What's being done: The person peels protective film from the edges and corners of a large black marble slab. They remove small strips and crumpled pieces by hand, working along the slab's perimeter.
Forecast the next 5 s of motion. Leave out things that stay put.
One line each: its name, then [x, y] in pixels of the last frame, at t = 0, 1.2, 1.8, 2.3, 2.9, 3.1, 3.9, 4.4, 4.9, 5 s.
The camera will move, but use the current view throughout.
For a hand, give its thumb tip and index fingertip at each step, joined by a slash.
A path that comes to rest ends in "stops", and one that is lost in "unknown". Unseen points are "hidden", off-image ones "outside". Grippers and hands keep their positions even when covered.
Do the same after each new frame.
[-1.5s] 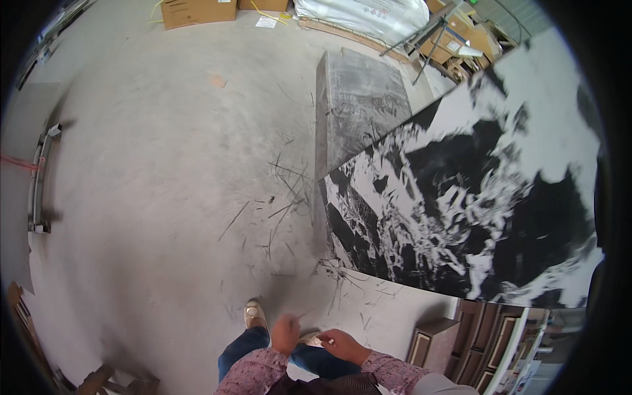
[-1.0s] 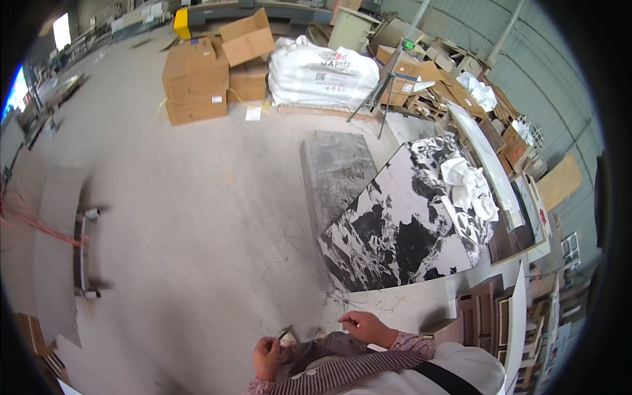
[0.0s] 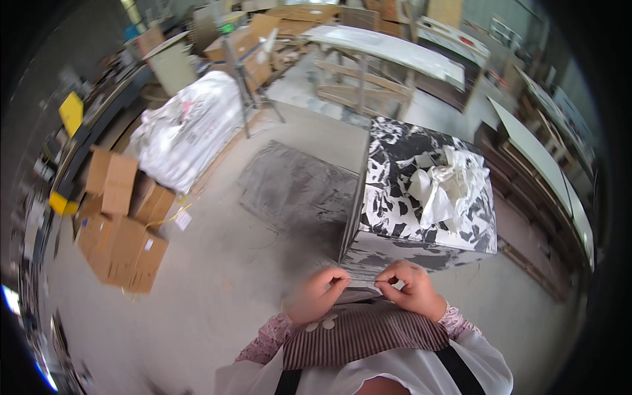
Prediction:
thin metal scraper blade: [362, 281] [376, 198] [380, 206] [379, 210] [378, 205] [376, 215] [375, 215] [375, 227] [373, 242] [372, 243]
left hand: [346, 282]/[346, 279] [372, 204]/[369, 198] [378, 213]/[372, 208] [377, 215]/[373, 208] [375, 209]/[370, 204] [373, 220]/[368, 214] [372, 222]/[368, 214] [370, 235]/[368, 227] [367, 247]/[364, 239] [367, 247]/[366, 238]
right hand: [376, 287]/[380, 282] [380, 203]/[382, 199] [384, 206]/[385, 202] [383, 212]/[384, 205] [382, 210]/[382, 206] [382, 219]/[381, 213] [379, 218]/[378, 210] [377, 235]/[377, 228] [373, 254]/[373, 245] [374, 255]/[373, 245]

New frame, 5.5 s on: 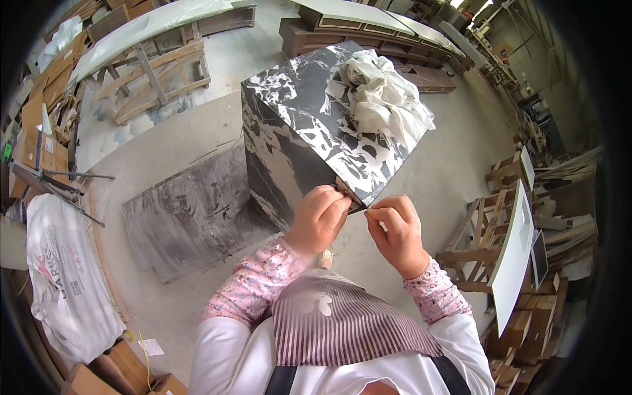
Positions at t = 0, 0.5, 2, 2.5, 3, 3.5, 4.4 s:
thin metal scraper blade: [358, 209] [359, 211] [320, 221] [325, 235] [337, 236] [335, 239] [396, 126]
left hand: [346, 206]/[350, 199] [344, 208]/[350, 199] [305, 218]/[310, 214] [307, 232]/[309, 224] [319, 239]/[318, 237] [318, 237]/[318, 236] [374, 90]/[363, 91]
right hand: [371, 218]/[372, 214] [366, 221]/[371, 219] [330, 229]/[333, 229] [339, 238]/[344, 235] [335, 246]/[330, 244] [332, 250]/[330, 253] [394, 128]/[383, 129]

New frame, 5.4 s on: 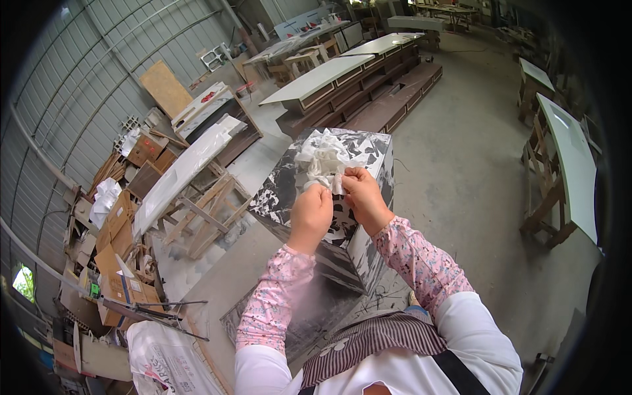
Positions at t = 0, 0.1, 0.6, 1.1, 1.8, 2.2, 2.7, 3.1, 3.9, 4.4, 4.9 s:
thin metal scraper blade: [336, 176] [336, 176] [356, 167] [350, 254] [345, 250] [344, 251] [342, 251] [346, 254] [345, 261] [347, 263] [360, 274]
left hand: [327, 189]/[324, 195] [325, 191]/[323, 196] [312, 223]/[311, 230] [342, 261]/[339, 262] [338, 257]/[336, 256] [337, 258]/[334, 257] [338, 258]/[333, 261] [340, 262]/[336, 264] [340, 270]/[339, 269] [344, 271]/[340, 271] [355, 283]/[354, 284]
right hand: [338, 176]/[342, 171] [339, 176]/[343, 170] [362, 175]/[361, 168] [358, 251]/[358, 246] [349, 249]/[351, 243] [348, 251]/[351, 244] [350, 250]/[351, 244] [353, 251]/[353, 245] [353, 258]/[353, 252] [355, 259]/[354, 254] [368, 273]/[364, 268]

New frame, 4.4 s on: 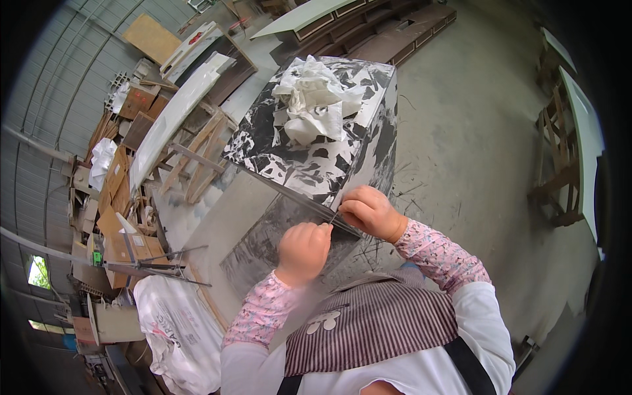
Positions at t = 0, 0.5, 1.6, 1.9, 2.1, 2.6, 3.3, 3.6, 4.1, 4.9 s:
thin metal scraper blade: [335, 218] [353, 227] [357, 244] [356, 242] [359, 238] [347, 214] [346, 235] [353, 239] stops
left hand: [331, 227]/[326, 228] [347, 237]/[346, 238] [343, 252]/[340, 253] [344, 253]/[340, 254] [349, 242]/[346, 243] [332, 221]/[331, 221] [347, 233]/[352, 240] [354, 233]/[363, 235] [350, 241]/[348, 239] [340, 239]/[340, 236]
right hand: [345, 213]/[344, 208] [362, 227]/[357, 221] [393, 242]/[398, 238] [388, 235]/[393, 231] [385, 221]/[388, 219] [378, 228]/[376, 228] [369, 234]/[367, 231] [360, 243]/[359, 240] [357, 241]/[358, 239] [356, 237]/[353, 234]

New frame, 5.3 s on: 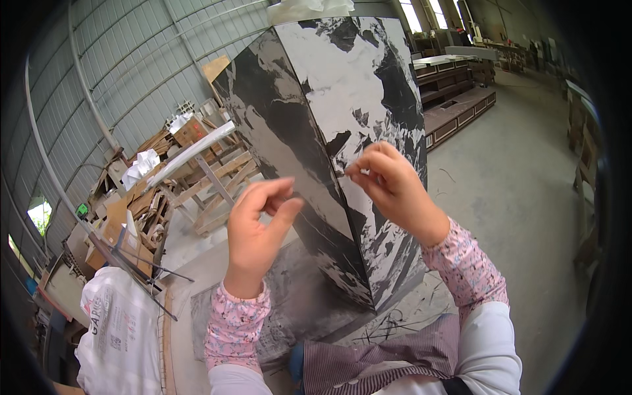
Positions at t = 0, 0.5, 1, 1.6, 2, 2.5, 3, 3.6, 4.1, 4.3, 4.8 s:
thin metal scraper blade: [343, 176] [319, 122] [312, 123] [315, 135] [323, 157] [325, 167] [337, 198] [346, 223] [353, 244] [355, 252] [361, 269]
left hand: [300, 203]/[288, 182] [308, 129]/[302, 128] [301, 128]/[294, 131] [302, 141]/[297, 145] [313, 164]/[307, 169] [316, 176]/[311, 179] [326, 206]/[322, 208] [338, 231]/[335, 233] [345, 251]/[344, 253] [348, 260]/[346, 261] [354, 276]/[353, 277]
right hand: [356, 178]/[353, 172] [330, 123]/[330, 115] [324, 125]/[325, 119] [328, 133]/[328, 131] [336, 156]/[336, 152] [337, 169]/[342, 165] [346, 197]/[347, 191] [355, 223]/[355, 218] [360, 245]/[361, 239] [362, 253]/[363, 247] [366, 270]/[367, 265]

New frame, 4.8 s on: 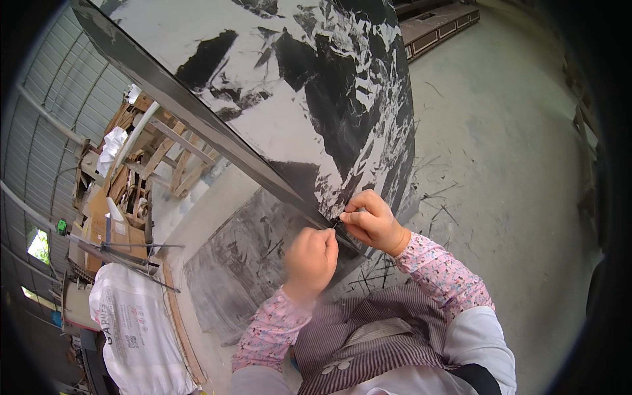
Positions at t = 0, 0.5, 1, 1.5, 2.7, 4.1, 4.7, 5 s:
thin metal scraper blade: [337, 223] [346, 232] [352, 240] [355, 245] [419, 227] [414, 236] [395, 261] [399, 261]
crumpled white cloth: hidden hidden hidden hidden outside [405, 270] [402, 282] [404, 278]
left hand: [329, 232]/[327, 236] [340, 242]/[340, 242] [346, 249]/[346, 247] [351, 252]/[350, 251] unknown
right hand: [345, 222]/[344, 218] [352, 232]/[353, 228] [359, 240]/[359, 235] [361, 244]/[363, 240] [423, 241]/[426, 236] [422, 251]/[421, 246] [406, 277]/[407, 274] [409, 278]/[414, 272]

